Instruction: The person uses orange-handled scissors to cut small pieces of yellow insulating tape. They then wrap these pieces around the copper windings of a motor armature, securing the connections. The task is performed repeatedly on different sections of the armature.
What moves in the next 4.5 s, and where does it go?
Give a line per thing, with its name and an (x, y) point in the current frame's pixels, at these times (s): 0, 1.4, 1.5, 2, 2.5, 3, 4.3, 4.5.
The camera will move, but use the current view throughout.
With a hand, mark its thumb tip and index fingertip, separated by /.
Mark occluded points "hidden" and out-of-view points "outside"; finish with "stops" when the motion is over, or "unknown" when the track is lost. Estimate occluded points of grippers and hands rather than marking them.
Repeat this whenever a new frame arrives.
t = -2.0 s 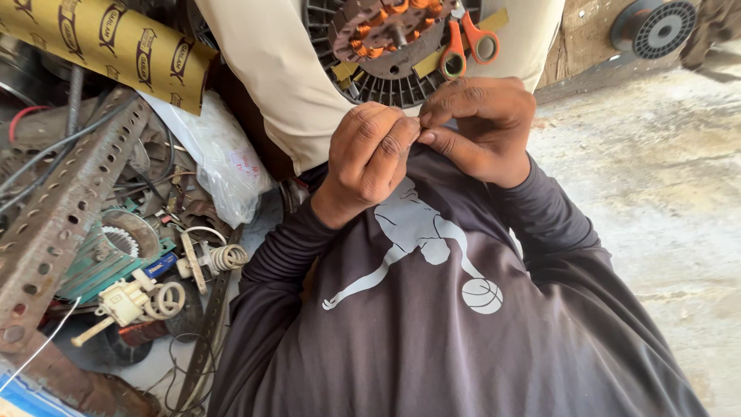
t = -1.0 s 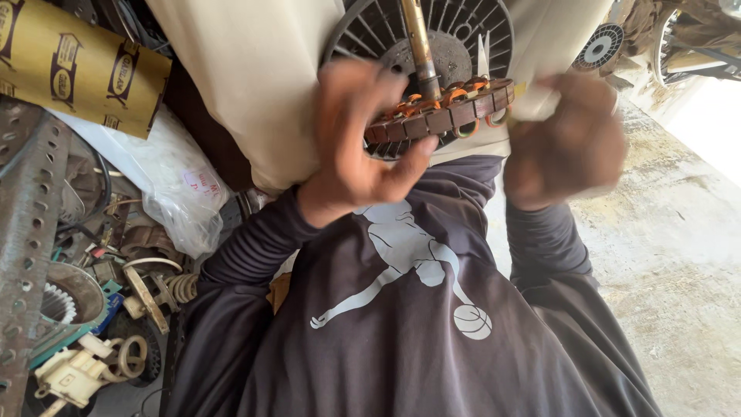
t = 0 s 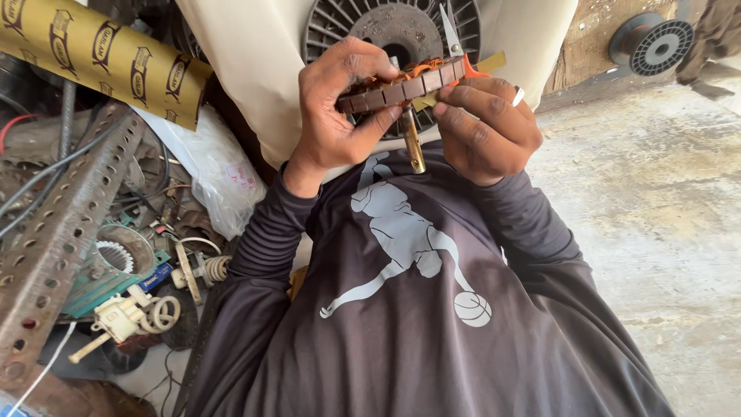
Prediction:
motor armature with copper windings: (402, 87) (413, 65) (414, 63) (414, 61) (421, 60) (411, 67) (403, 96) (395, 129)
left hand: (397, 106)/(391, 73) (410, 77)/(406, 59) (407, 76)/(406, 59) (411, 90)/(404, 52) (420, 91)/(414, 58) (424, 99)/(420, 76) (425, 165)/(402, 131) (388, 164)/(374, 147)
right hand: (439, 97)/(444, 105) (435, 84)/(432, 78) (428, 81)/(427, 74) (424, 84)/(433, 78) (433, 103)/(447, 91) (443, 108)/(466, 108) (427, 152)/(437, 95) (425, 124)/(416, 102)

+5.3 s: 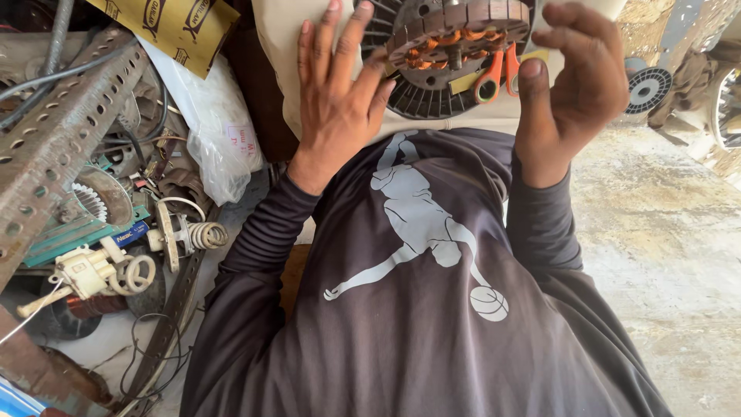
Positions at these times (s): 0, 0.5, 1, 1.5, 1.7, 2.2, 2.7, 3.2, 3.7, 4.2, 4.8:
small yellow insulation piece: hidden (385, 69) (429, 125) (445, 125) (446, 128) (447, 139) (451, 139) (455, 136) (459, 134) (462, 132) (463, 121)
left hand: (387, 84)/(378, 66) (384, 74)/(370, 67) (431, 133)/(416, 131) (440, 126)/(437, 123) (440, 133)/(436, 130) (439, 138)/(432, 140) (445, 134)/(444, 133) (457, 144)/(458, 135) (463, 135)/(457, 132) (442, 130)/(448, 115) (462, 111)/(453, 119)
right hand: (527, 57)/(537, 34) (513, 90)/(514, 85) (433, 138)/(436, 127) (454, 128)/(457, 123) (454, 127)/(461, 122) (462, 147)/(463, 132) (466, 135)/(459, 131) (467, 145)/(460, 139) (465, 129)/(461, 131) (467, 133)/(473, 129) (475, 121)/(470, 114)

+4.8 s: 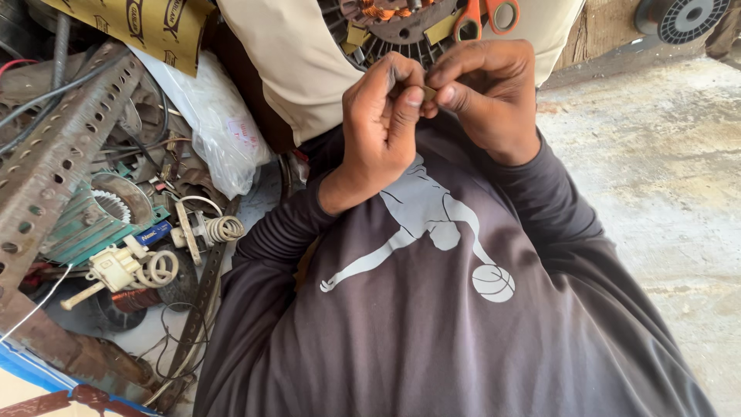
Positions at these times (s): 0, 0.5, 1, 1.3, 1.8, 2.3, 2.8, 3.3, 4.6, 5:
motor armature with copper windings: (399, 10) (399, 10) (399, 10) (399, 10) (399, 10) (419, 21) (427, 24) (430, 18) (429, 41) (428, 44)
small yellow insulation piece: (428, 93) (426, 116) (433, 125) (432, 102) (430, 60) (428, 15) outside hidden hidden hidden
left hand: (423, 82)/(417, 92) (419, 107)/(415, 108) (427, 120)/(419, 113) (428, 105)/(420, 98) (406, 57)/(407, 42) (385, 7)/outside (387, 1)/outside outside outside (383, 3)/outside
right hand: (441, 91)/(438, 84) (438, 117)/(437, 109) (436, 125)/(439, 120) (435, 101)/(441, 99) (433, 68)/(435, 51) (433, 12)/(441, 6) outside outside (423, 17)/(452, 3) (406, 28)/(443, 2)

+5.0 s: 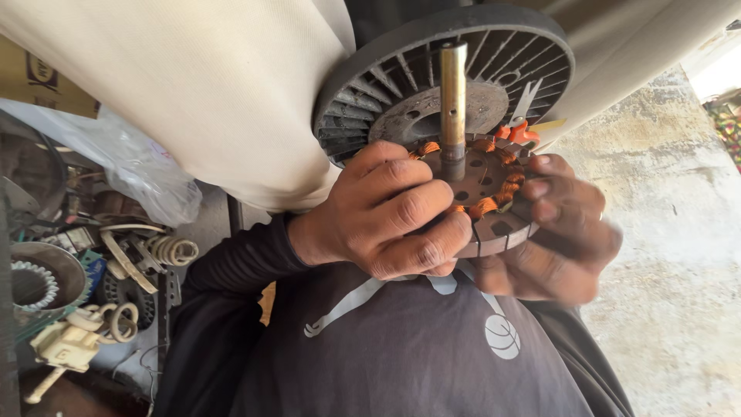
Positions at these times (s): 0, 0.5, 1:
left hand: (447, 225)/(462, 223) (457, 212)/(462, 226) (462, 237)/(463, 214)
right hand: (468, 258)/(515, 248) (476, 229)/(519, 245) (487, 231)/(523, 254)

